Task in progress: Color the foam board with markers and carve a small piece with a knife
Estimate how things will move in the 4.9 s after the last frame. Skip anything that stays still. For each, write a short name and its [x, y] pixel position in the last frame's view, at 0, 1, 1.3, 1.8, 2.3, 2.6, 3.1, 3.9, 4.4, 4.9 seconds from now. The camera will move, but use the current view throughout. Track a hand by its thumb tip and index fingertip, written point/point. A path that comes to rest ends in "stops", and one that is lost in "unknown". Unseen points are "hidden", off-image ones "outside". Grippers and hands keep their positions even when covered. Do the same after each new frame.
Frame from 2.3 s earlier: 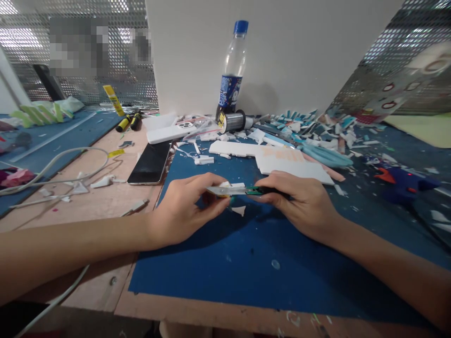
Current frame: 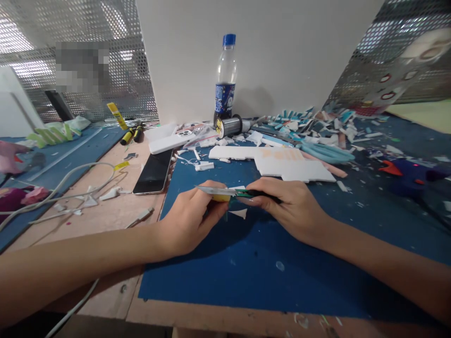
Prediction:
green utility knife: [242, 193] [265, 165] [251, 185] [254, 186] [253, 187] [258, 180] [266, 181] [272, 175] [287, 157] [253, 198]
small yellow triangular foam piece: [221, 197] [230, 198] [237, 204] [236, 205] [236, 205] [234, 200] [234, 198] [231, 193] [224, 190] [222, 191]
left hand: [221, 199]/[227, 198] [231, 205]/[239, 184] [236, 212]/[244, 182] [237, 214]/[233, 188] [238, 215]/[231, 189] [235, 209]/[230, 193] [232, 208]/[232, 183] [227, 199]/[234, 183] [226, 200]/[225, 186] [221, 202]/[222, 187]
right hand: [250, 196]/[243, 197] [262, 171]/[253, 189] [248, 191]/[248, 203] [241, 194]/[251, 204] [242, 192]/[255, 207] [246, 185]/[256, 199] [251, 191]/[260, 208] [252, 185]/[252, 198] [276, 164]/[267, 193] [254, 199]/[260, 231]

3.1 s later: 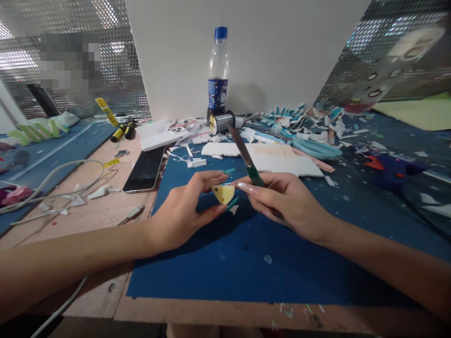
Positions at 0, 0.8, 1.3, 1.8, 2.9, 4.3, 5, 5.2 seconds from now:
green utility knife: [254, 176] [261, 169] [275, 151] [242, 192] [243, 195] [240, 199] stops
small yellow triangular foam piece: [224, 193] [222, 189] [215, 185] [212, 186] [215, 190] [215, 195] [218, 197] [214, 194]
left hand: [223, 203]/[222, 178] [217, 194]/[225, 178] [216, 195]/[215, 181] [210, 197]/[212, 182] [215, 198]/[223, 192] [214, 202]/[215, 200] [217, 199]/[221, 195] [214, 200]/[222, 188]
right hand: [240, 185]/[249, 202] [241, 180]/[242, 193] [264, 158]/[256, 188] [243, 193]/[250, 225] [243, 198]/[256, 234] [241, 199]/[257, 239] stops

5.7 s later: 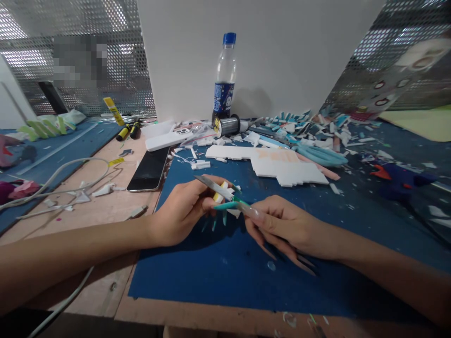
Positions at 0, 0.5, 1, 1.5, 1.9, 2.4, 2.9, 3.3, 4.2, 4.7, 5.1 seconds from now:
green utility knife: [243, 206] [253, 181] [251, 191] [248, 182] [246, 184] [253, 185] [256, 185] [259, 185] stops
left hand: [221, 199]/[227, 189] [224, 199]/[227, 180] [219, 199]/[222, 180] [232, 214]/[209, 188] [225, 204]/[211, 182] [221, 195]/[235, 181] [222, 198]/[224, 182] [218, 198]/[241, 165] [227, 198]/[238, 175] [223, 195]/[236, 170] [226, 204]/[237, 170]
right hand: [243, 211]/[262, 247] [252, 183]/[249, 209] [252, 194]/[244, 182] [254, 191]/[238, 174] [253, 188]/[240, 171] [236, 195]/[233, 200] [234, 194]/[229, 197] [238, 192]/[233, 195] [241, 193]/[227, 196] stops

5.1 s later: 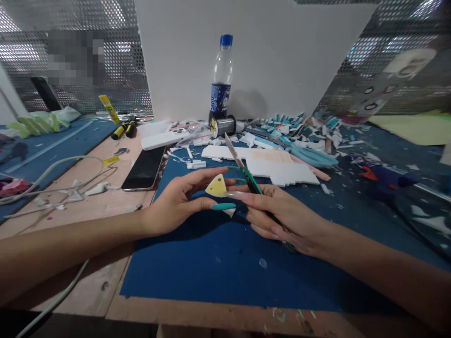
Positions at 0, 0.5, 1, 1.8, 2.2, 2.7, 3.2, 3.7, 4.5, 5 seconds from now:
green utility knife: [253, 184] [259, 178] [256, 180] [247, 188] [241, 192] [240, 192] [238, 194] [237, 191] stops
left hand: [219, 202]/[230, 169] [205, 178]/[221, 163] [220, 201]/[227, 176] [222, 206]/[221, 185] [224, 206]/[217, 189] [222, 206]/[214, 189] [220, 209]/[216, 193] stops
right hand: [232, 192]/[218, 195] [239, 188]/[226, 194] [236, 187]/[227, 199] [251, 188]/[243, 190] [245, 194]/[244, 197] [243, 195]/[241, 199] [241, 196]/[240, 199] stops

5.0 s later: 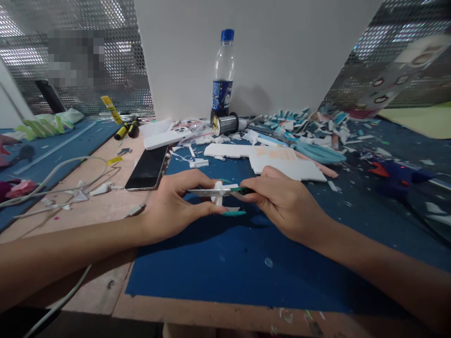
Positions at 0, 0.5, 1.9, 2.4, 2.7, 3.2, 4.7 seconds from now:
green utility knife: [240, 190] [239, 190] [241, 189] [261, 162] [266, 167] [263, 173] [267, 177]
small yellow triangular foam piece: [218, 193] [221, 196] [221, 193] [218, 182] [219, 178] [218, 179] [218, 174]
left hand: [227, 210]/[219, 193] [228, 213]/[225, 195] [222, 204]/[227, 188] [224, 196]/[228, 168] [221, 184]/[230, 162] [222, 191]/[229, 163] [219, 186]/[227, 158]
right hand: [244, 192]/[245, 198] [243, 192]/[243, 197] [245, 188]/[241, 194] [265, 155]/[260, 188] [263, 157]/[260, 175] [261, 161]/[261, 178] [262, 158]/[262, 184]

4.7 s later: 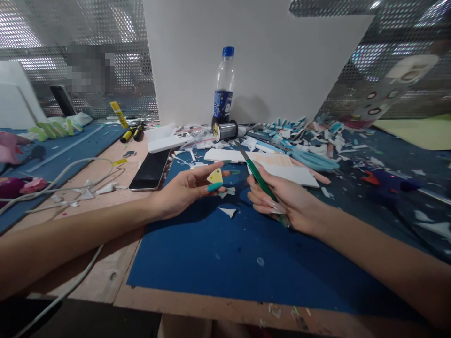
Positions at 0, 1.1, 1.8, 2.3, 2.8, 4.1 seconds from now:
green utility knife: [261, 181] [281, 156] [262, 167] [258, 184] [257, 198] [257, 198]
small yellow triangular foam piece: [216, 177] [213, 181] [222, 215] [224, 209] [226, 214] [226, 214]
white foam board with orange marks: [273, 166] [273, 166] [273, 166] [273, 166] [272, 167] [256, 172]
left hand: [217, 188]/[225, 162] [215, 190]/[218, 170] [220, 222]/[231, 202] [221, 210]/[236, 198] [218, 211]/[237, 185] [220, 215]/[234, 188]
right hand: [257, 163]/[256, 187] [279, 144]/[268, 166] [253, 165]/[254, 178] [247, 182]/[269, 196] [293, 157]/[295, 157] [281, 165]/[282, 136]

